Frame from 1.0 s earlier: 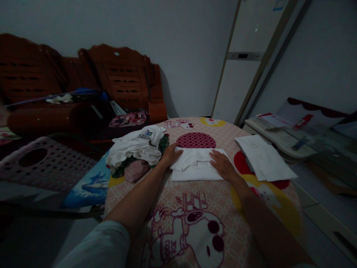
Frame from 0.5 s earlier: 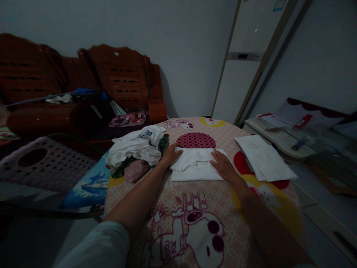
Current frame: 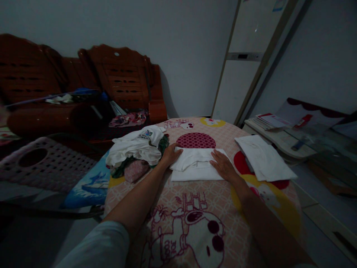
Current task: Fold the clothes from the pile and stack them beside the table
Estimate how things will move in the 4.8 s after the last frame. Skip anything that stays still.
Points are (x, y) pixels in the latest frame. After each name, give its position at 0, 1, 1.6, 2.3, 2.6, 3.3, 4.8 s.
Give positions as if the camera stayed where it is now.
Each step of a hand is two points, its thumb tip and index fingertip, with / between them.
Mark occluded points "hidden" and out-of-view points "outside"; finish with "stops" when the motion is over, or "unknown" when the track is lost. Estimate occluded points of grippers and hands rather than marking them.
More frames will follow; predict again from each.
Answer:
left hand: (180, 150)/(180, 146) (178, 149)/(180, 147) (178, 150)/(181, 146) (179, 148)/(180, 141) (196, 160)/(195, 149) (200, 165)/(198, 152) (203, 171)/(203, 157)
right hand: (210, 161)/(210, 153) (210, 161)/(212, 149) (210, 161)/(210, 153) (210, 155)/(211, 143) (208, 158)/(210, 149) (210, 158)/(213, 150) (226, 154)/(228, 160)

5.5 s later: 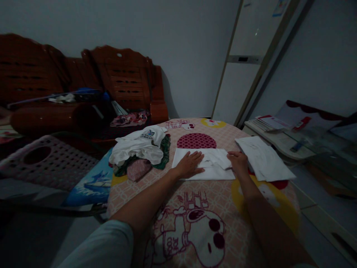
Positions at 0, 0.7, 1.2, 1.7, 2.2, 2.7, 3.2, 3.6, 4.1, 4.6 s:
left hand: (204, 170)/(204, 156) (204, 167)/(204, 155) (175, 150)/(176, 150) (179, 155)/(178, 147) (180, 152)/(180, 145) (179, 157)/(183, 151) (183, 157)/(179, 156) (184, 155)/(180, 153) (177, 166)/(179, 165) (175, 165)/(180, 165)
right hand: (227, 156)/(227, 154) (227, 159)/(227, 155) (202, 167)/(200, 158) (202, 168)/(200, 159) (202, 168)/(200, 159) (202, 168)/(200, 159) (200, 167)/(197, 160) (187, 161)/(185, 163) (192, 155)/(198, 163) (193, 155)/(198, 163)

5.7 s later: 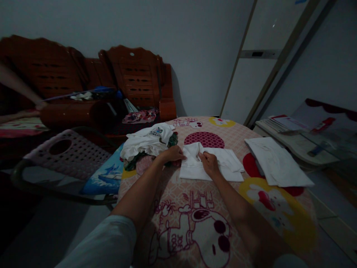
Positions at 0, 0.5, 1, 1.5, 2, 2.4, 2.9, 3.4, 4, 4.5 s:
left hand: (187, 160)/(181, 162) (184, 139)/(184, 151) (185, 155)/(185, 145) (199, 164)/(201, 162) (204, 164)/(206, 164) (202, 159)/(205, 158) (187, 148)/(189, 144) (186, 149)/(183, 153) (190, 154)/(188, 155) (187, 155)/(187, 156)
right hand: (200, 154)/(205, 162) (198, 159)/(199, 163) (202, 159)/(194, 155) (214, 160)/(212, 162) (220, 160)/(219, 162) (218, 156)/(216, 157) (222, 150)/(220, 150) (231, 153)/(232, 158) (229, 157)/(234, 162) (230, 156)/(230, 152)

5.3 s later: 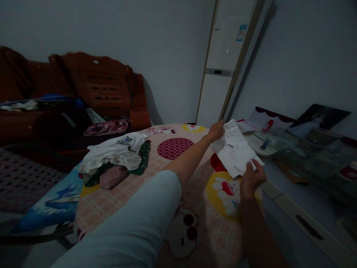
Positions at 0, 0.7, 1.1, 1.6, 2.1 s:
plain white folded shirt: (238, 148) (237, 155) (233, 156) stops
left hand: (221, 130)/(225, 125) (230, 148)/(229, 141) (201, 155)/(202, 148) (132, 151)/(132, 144) (125, 149)/(128, 148)
right hand: (249, 163)/(252, 160) (242, 165)/(249, 163) (248, 167)/(252, 165) (187, 163)/(186, 161) (187, 164)/(185, 166)

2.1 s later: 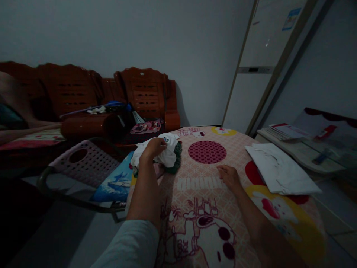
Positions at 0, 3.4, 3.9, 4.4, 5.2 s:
white T-shirt with printed graphic: (157, 150) (216, 165) (217, 167) (213, 164) (208, 161)
left hand: (164, 147)/(165, 146) (205, 163)/(210, 161) (212, 142)/(214, 146) unknown

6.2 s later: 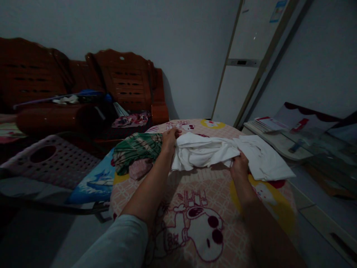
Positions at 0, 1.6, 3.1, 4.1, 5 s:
white T-shirt with printed graphic: (203, 152) (199, 153) (189, 145) (191, 144) (205, 155)
left hand: (177, 127)/(180, 131) (184, 151)/(182, 146) (177, 148)/(175, 144) unknown
right hand: (233, 152)/(232, 146) (224, 154)/(231, 148) (214, 155)/(212, 153) (204, 159)/(202, 152) (243, 154)/(240, 154)

